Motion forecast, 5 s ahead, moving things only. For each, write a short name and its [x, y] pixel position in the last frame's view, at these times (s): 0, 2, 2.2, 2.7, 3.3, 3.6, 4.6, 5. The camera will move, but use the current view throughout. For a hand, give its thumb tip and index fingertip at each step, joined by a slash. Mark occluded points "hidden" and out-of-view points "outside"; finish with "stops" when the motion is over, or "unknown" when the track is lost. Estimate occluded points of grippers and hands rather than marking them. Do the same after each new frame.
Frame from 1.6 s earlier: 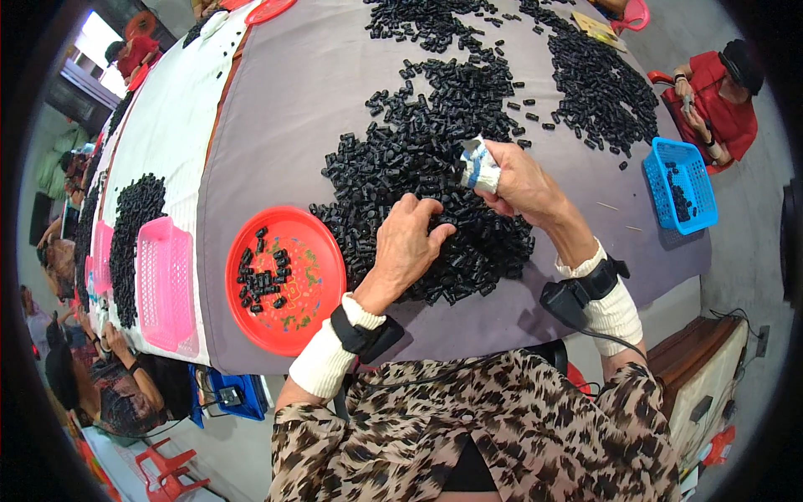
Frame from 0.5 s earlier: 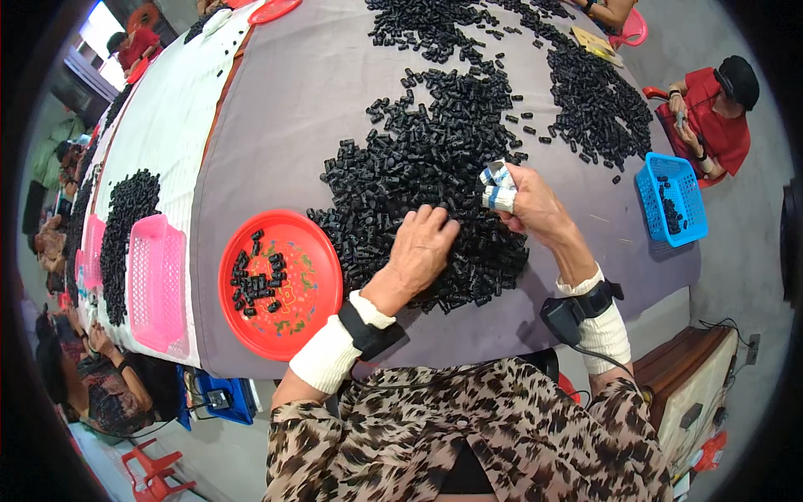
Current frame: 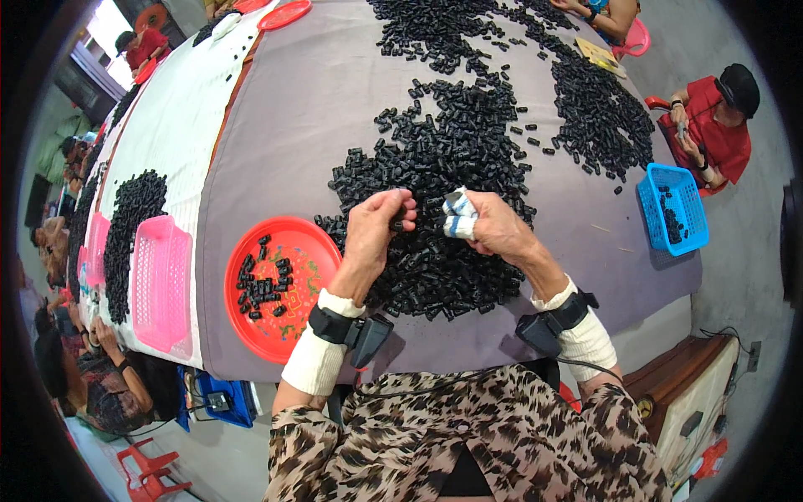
small trimming knife with cloth-wrapped handle: [454, 201] [465, 210] [464, 206] [461, 214] [440, 203] [419, 204] [402, 215] [404, 229]
small black plastic piece: hidden [426, 226] [426, 226] [422, 227] [400, 225] [395, 228] [395, 236] [392, 245]
left hand: [402, 194]/[411, 196] [407, 224]/[402, 196] [403, 218]/[402, 194] [401, 219]/[401, 195] [383, 223]/[394, 193] [377, 226]/[388, 197] [379, 224]/[389, 200] [384, 222]/[396, 201]
right hand: [452, 222]/[454, 222] [426, 243]/[415, 199] [430, 245]/[412, 201] [422, 246]/[419, 204] [405, 244]/[414, 186] [396, 256]/[412, 207] [401, 256]/[416, 219] [405, 254]/[426, 221]

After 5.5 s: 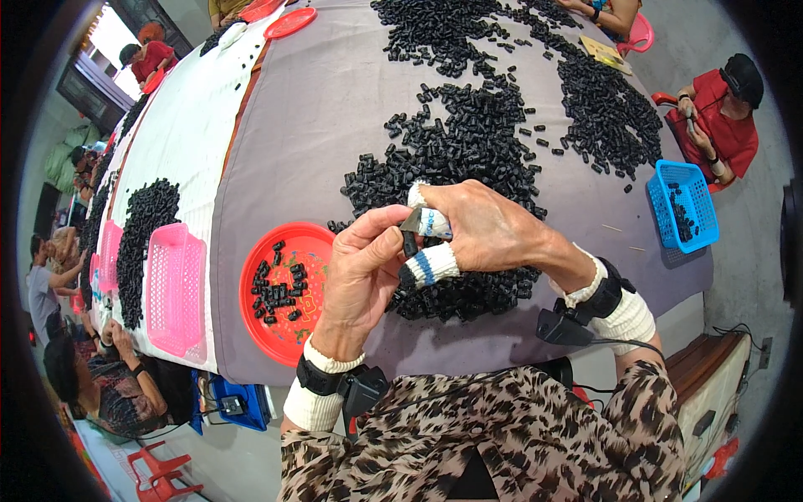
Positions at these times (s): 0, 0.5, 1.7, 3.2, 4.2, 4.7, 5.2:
small trimming knife with cloth-wrapped handle: [415, 221] [414, 231] [417, 232] [434, 219] [429, 221] [427, 214] [419, 208]
small black plastic piece: [409, 242] [408, 248] [410, 248] [408, 233] [414, 238] [402, 225] [395, 224]
left hand: [392, 232]/[405, 209] [393, 229]/[405, 211] [395, 228]/[407, 208] [400, 234]/[394, 193] [405, 236]/[405, 207] [386, 220]/[395, 190] [370, 222]/[384, 194]
right hand: [416, 268]/[433, 224] [409, 271]/[436, 233] [414, 271]/[433, 230] [417, 258]/[403, 216] [413, 255]/[410, 215] [403, 251]/[404, 203] [401, 246]/[416, 199]

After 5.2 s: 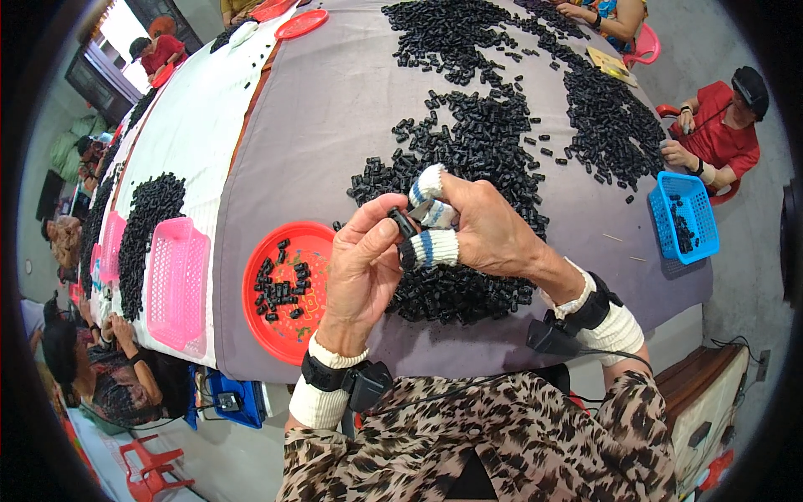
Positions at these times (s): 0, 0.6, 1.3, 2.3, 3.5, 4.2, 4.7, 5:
small trimming knife with cloth-wrapped handle: [427, 210] [417, 214] [414, 223] [415, 225] [416, 227] [416, 229] [419, 215] [416, 212]
small black plastic piece: [403, 225] [410, 233] [408, 239] [408, 243] [410, 244] [410, 245] [402, 231] [398, 228]
left hand: [379, 221]/[393, 195] [391, 222]/[406, 198] [391, 221]/[405, 202] [395, 226]/[406, 208] [396, 228]/[409, 210] [395, 228]/[408, 213] [393, 224]/[405, 204] [390, 225]/[395, 201]
right hand: [408, 245]/[424, 201] [408, 261]/[432, 222] [407, 259]/[433, 228] [416, 257]/[426, 232] [413, 265]/[428, 236] [415, 264]/[428, 234] [407, 250]/[427, 222] [404, 250]/[426, 221]

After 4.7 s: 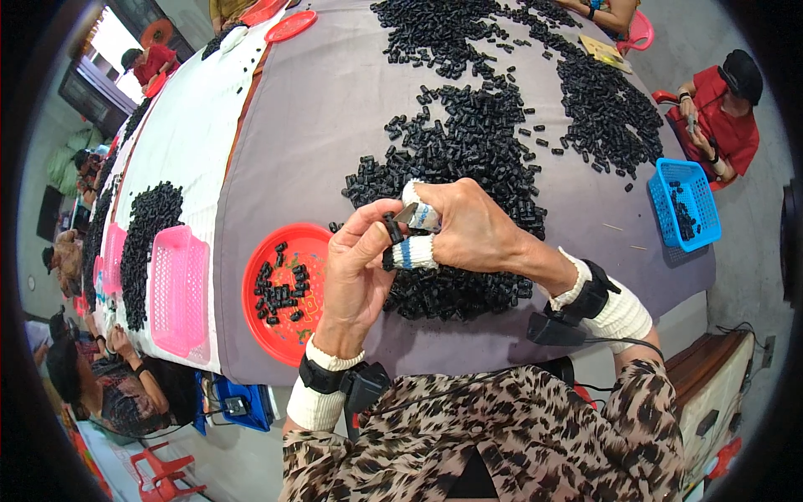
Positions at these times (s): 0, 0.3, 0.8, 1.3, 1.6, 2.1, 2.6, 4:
small trimming knife with cloth-wrapped handle: [410, 213] [407, 210] [392, 216] [396, 208] [448, 169] [452, 187] [445, 209] [460, 212]
small black plastic piece: [393, 230] [389, 228] [372, 235] [344, 241] [274, 282] hidden hidden hidden
left hand: [383, 223]/[395, 203] [380, 225]/[385, 200] [350, 232]/[362, 208] [327, 238]/[339, 217] [263, 276]/[264, 265] [274, 287]/[271, 281] [398, 249]/[397, 233] [391, 220]/[383, 192]
right hand: [399, 249]/[419, 220] [396, 249]/[418, 219] [384, 252]/[400, 223] [385, 247]/[407, 217] [430, 202]/[447, 196] [440, 216]/[457, 216] [443, 229]/[456, 226] [420, 237]/[415, 204]

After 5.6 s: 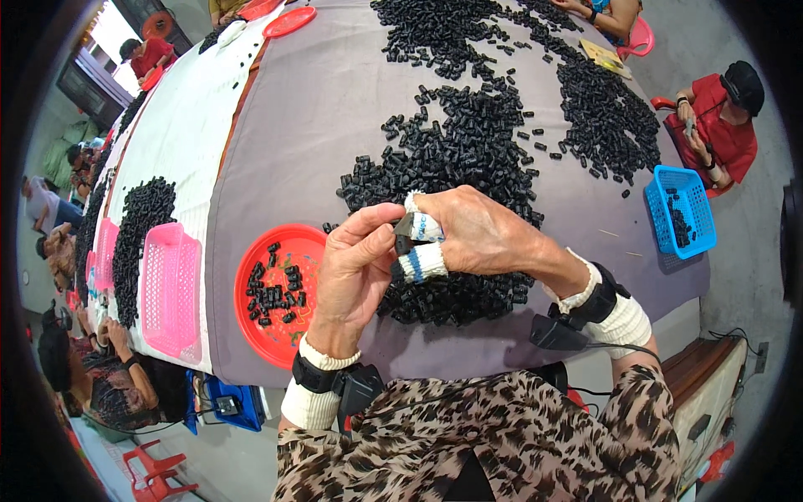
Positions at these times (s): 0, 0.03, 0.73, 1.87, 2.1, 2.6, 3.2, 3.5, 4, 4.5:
small trimming knife with cloth-wrapped handle: [408, 226] [408, 226] [405, 217] [417, 220] [420, 215] [429, 206] [414, 214] [407, 219] [406, 223] [405, 226]
small black plastic piece: [401, 243] [402, 244] [399, 237] [397, 233] [393, 231] [392, 226] [395, 232] [402, 239] stops
left hand: [383, 228]/[394, 206] [383, 228]/[395, 206] [380, 224]/[393, 204] [385, 238]/[392, 204] [383, 232]/[386, 206] [367, 214]/[379, 204] [374, 226]/[392, 204] [380, 224]/[398, 205] stops
right hand: [405, 264]/[423, 231] [405, 263]/[423, 231] [402, 267]/[424, 231] [404, 256]/[419, 237] [399, 255]/[416, 230] [399, 239]/[420, 222] [395, 266]/[418, 229] [400, 272]/[414, 232] [402, 264]/[424, 236] [401, 265]/[424, 233]

